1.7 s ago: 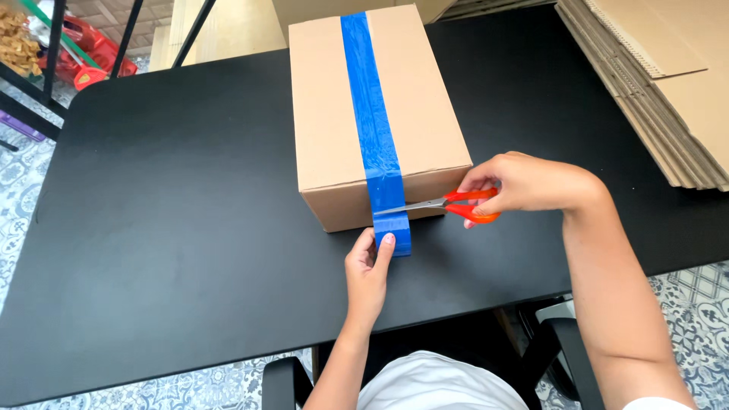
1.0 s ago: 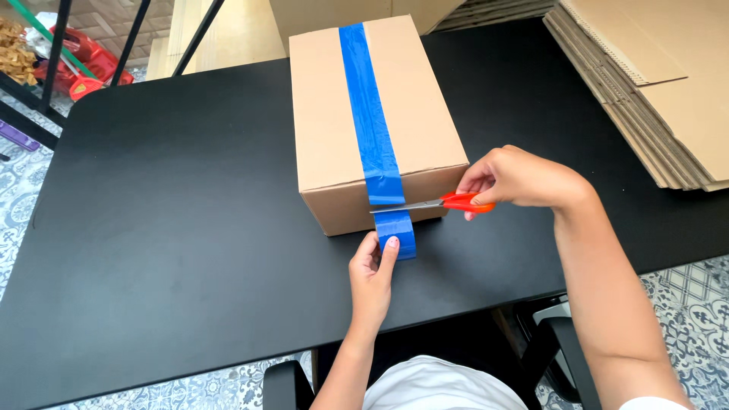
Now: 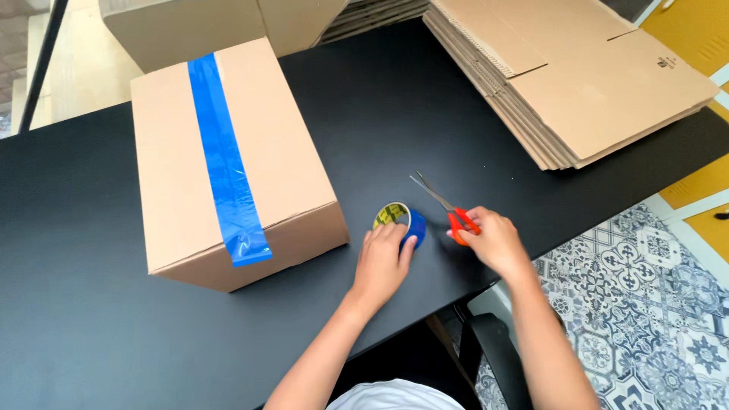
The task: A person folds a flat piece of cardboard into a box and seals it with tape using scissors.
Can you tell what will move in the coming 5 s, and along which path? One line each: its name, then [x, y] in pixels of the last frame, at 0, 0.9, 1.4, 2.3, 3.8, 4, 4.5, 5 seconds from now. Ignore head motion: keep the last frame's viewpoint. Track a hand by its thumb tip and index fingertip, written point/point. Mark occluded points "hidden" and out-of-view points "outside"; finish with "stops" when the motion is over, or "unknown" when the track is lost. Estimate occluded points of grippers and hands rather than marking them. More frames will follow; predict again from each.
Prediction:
brown cardboard box: [231, 166] [231, 166] [231, 166] [231, 166] [237, 164] [248, 165] [208, 159] [220, 157]
roll of blue tape: [400, 225] [385, 205] stops
orange-handled scissors: [451, 212] [421, 210] stops
left hand: [414, 238]/[409, 240] [229, 289]/[263, 280] [244, 252]/[255, 255] [248, 250]/[248, 260] [240, 302]/[229, 299] [243, 322]/[239, 315] [118, 303]/[33, 233] [37, 191]/outside
right hand: [456, 236]/[463, 221] [325, 227]/[311, 238] [271, 245]/[273, 246] [272, 235]/[292, 232] [326, 186]/[323, 185] [335, 186]/[332, 184] [356, 183]/[331, 180] [299, 211]/[315, 171]

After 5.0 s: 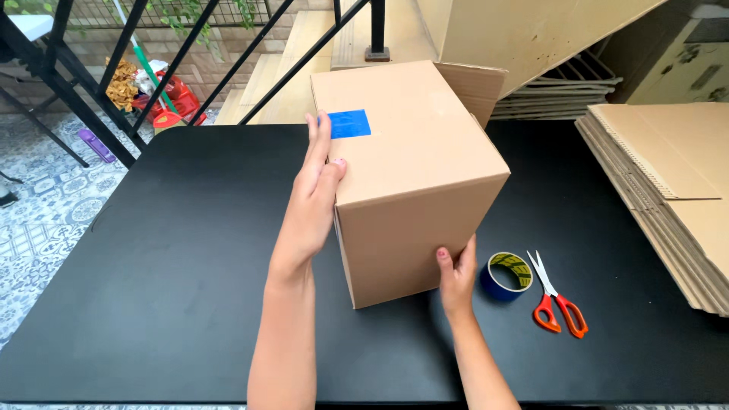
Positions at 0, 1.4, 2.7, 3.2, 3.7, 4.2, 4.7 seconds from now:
brown cardboard box: [408, 182] [397, 225] [390, 233] stops
roll of blue tape: [506, 277] [506, 277] [506, 277] [506, 277] [506, 277] [529, 258] [434, 185]
left hand: [339, 164]/[326, 114] [276, 255]/[298, 251] [373, 232]/[362, 198] [379, 236]/[364, 199] stops
right hand: [440, 246]/[462, 219] [507, 245]/[512, 228] [509, 255]/[503, 228] [504, 252]/[510, 229] [549, 277]/[548, 274] [546, 270]/[553, 274] [463, 181]/[471, 175]

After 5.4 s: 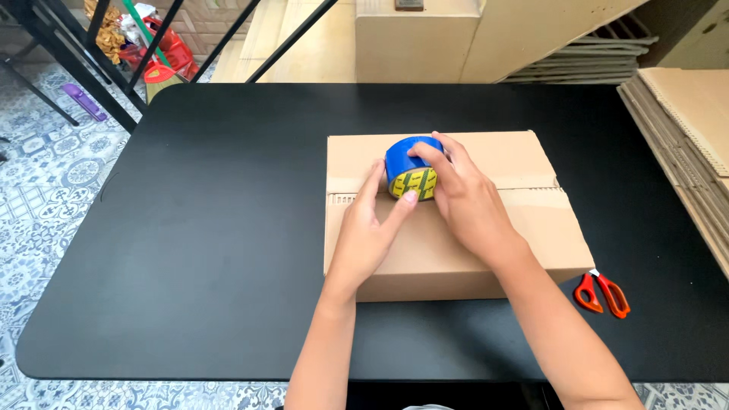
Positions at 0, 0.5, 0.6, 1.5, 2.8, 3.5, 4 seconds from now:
roll of blue tape: [413, 169] [409, 172] [409, 171] [410, 179] [399, 174] [397, 174] [413, 172]
left hand: [420, 194]/[382, 161] [376, 187]/[379, 160] [376, 186]/[379, 160] [377, 175]/[376, 161] [364, 170]/[353, 149] [354, 173]/[359, 186] [284, 183]/[295, 197]
right hand: [440, 180]/[413, 149] [433, 181]/[399, 161] [432, 181]/[397, 162] [431, 189]/[394, 174] [422, 192]/[377, 167] [424, 195]/[408, 143] [439, 179]/[415, 137]

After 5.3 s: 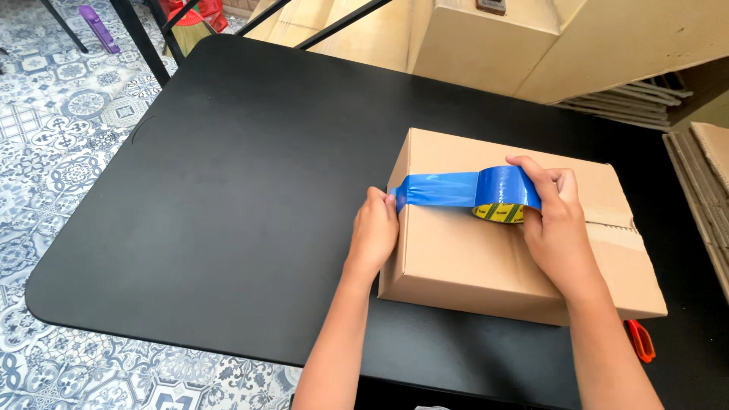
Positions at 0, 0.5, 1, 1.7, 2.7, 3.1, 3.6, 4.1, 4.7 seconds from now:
brown cardboard box: [515, 228] [515, 228] [515, 228] [524, 232] [519, 219] [525, 226] [549, 228] [565, 222] [565, 222]
roll of blue tape: [506, 195] [506, 195] [507, 194] [548, 204] [544, 179] [540, 185] [548, 198] [586, 249] [650, 312]
left hand: [387, 195]/[389, 212] [388, 199]/[380, 165] [480, 254]/[460, 208] [537, 303]/[479, 220] [496, 268]/[472, 180] [465, 226]/[459, 167] [594, 374]/[630, 314] [587, 349]/[602, 292] [582, 336]/[601, 288]
right hand: [533, 208]/[512, 159] [532, 206]/[514, 159] [535, 209]/[514, 157] [575, 212]/[550, 159] [566, 211]/[561, 185] [562, 233]/[550, 192] [568, 242]/[552, 214] [623, 256]/[608, 261] [680, 293]/[658, 312]

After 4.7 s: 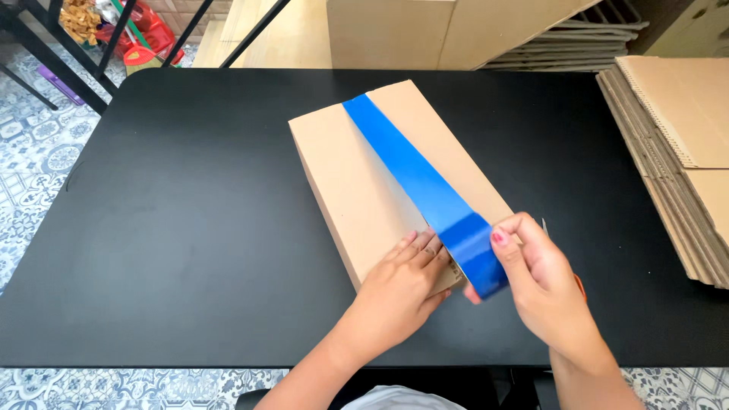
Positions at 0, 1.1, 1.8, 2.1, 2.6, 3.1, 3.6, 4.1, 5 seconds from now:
brown cardboard box: [399, 191] [399, 191] [399, 191] [399, 191] [399, 191] [399, 191] [399, 191] [376, 175] [429, 159]
roll of blue tape: [478, 257] [492, 313] [492, 315] [492, 314] [489, 311] [484, 308] [483, 295] [469, 272] [433, 271]
left hand: [449, 291]/[457, 242] [446, 284]/[446, 242] [449, 285]/[444, 252] [453, 286]/[439, 248] [459, 286]/[462, 221] [405, 135]/[392, 102] [437, 197]/[427, 151] [418, 265]/[463, 233] [436, 266]/[424, 294]
right hand: [495, 234]/[489, 255] [496, 301]/[497, 292] [496, 303]/[499, 295] [495, 304]/[498, 297] [490, 302]/[491, 300] [488, 297]/[488, 292] [491, 287]/[488, 280] [476, 263]/[469, 267] [548, 282]/[568, 277]

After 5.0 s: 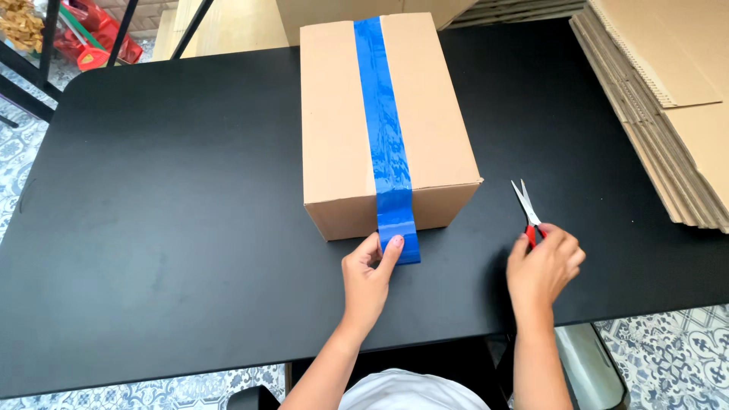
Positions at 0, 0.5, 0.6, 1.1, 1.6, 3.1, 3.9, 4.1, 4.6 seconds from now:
roll of blue tape: [400, 244] [393, 249] [394, 251] [400, 265] [402, 269] [503, 223] [518, 222] [515, 227] [515, 227]
orange-handled scissors: [534, 224] [520, 215] [534, 203] [489, 218] [454, 218] [591, 240] [575, 237] stops
left hand: [402, 238]/[393, 268] [391, 227]/[377, 258] [391, 230]/[370, 260] [400, 243]/[398, 247] [401, 248]/[398, 253] [535, 242]/[536, 236] [550, 246]/[578, 221] [527, 256]/[543, 234] [383, 221]/[388, 221]
right hand: [525, 240]/[544, 233] [523, 236]/[534, 232] [540, 225]/[538, 219] [517, 236]/[500, 227] [483, 228]/[468, 222] [581, 263]/[606, 258] [570, 253]/[593, 255] [572, 226]/[566, 221] [419, 215]/[414, 213]

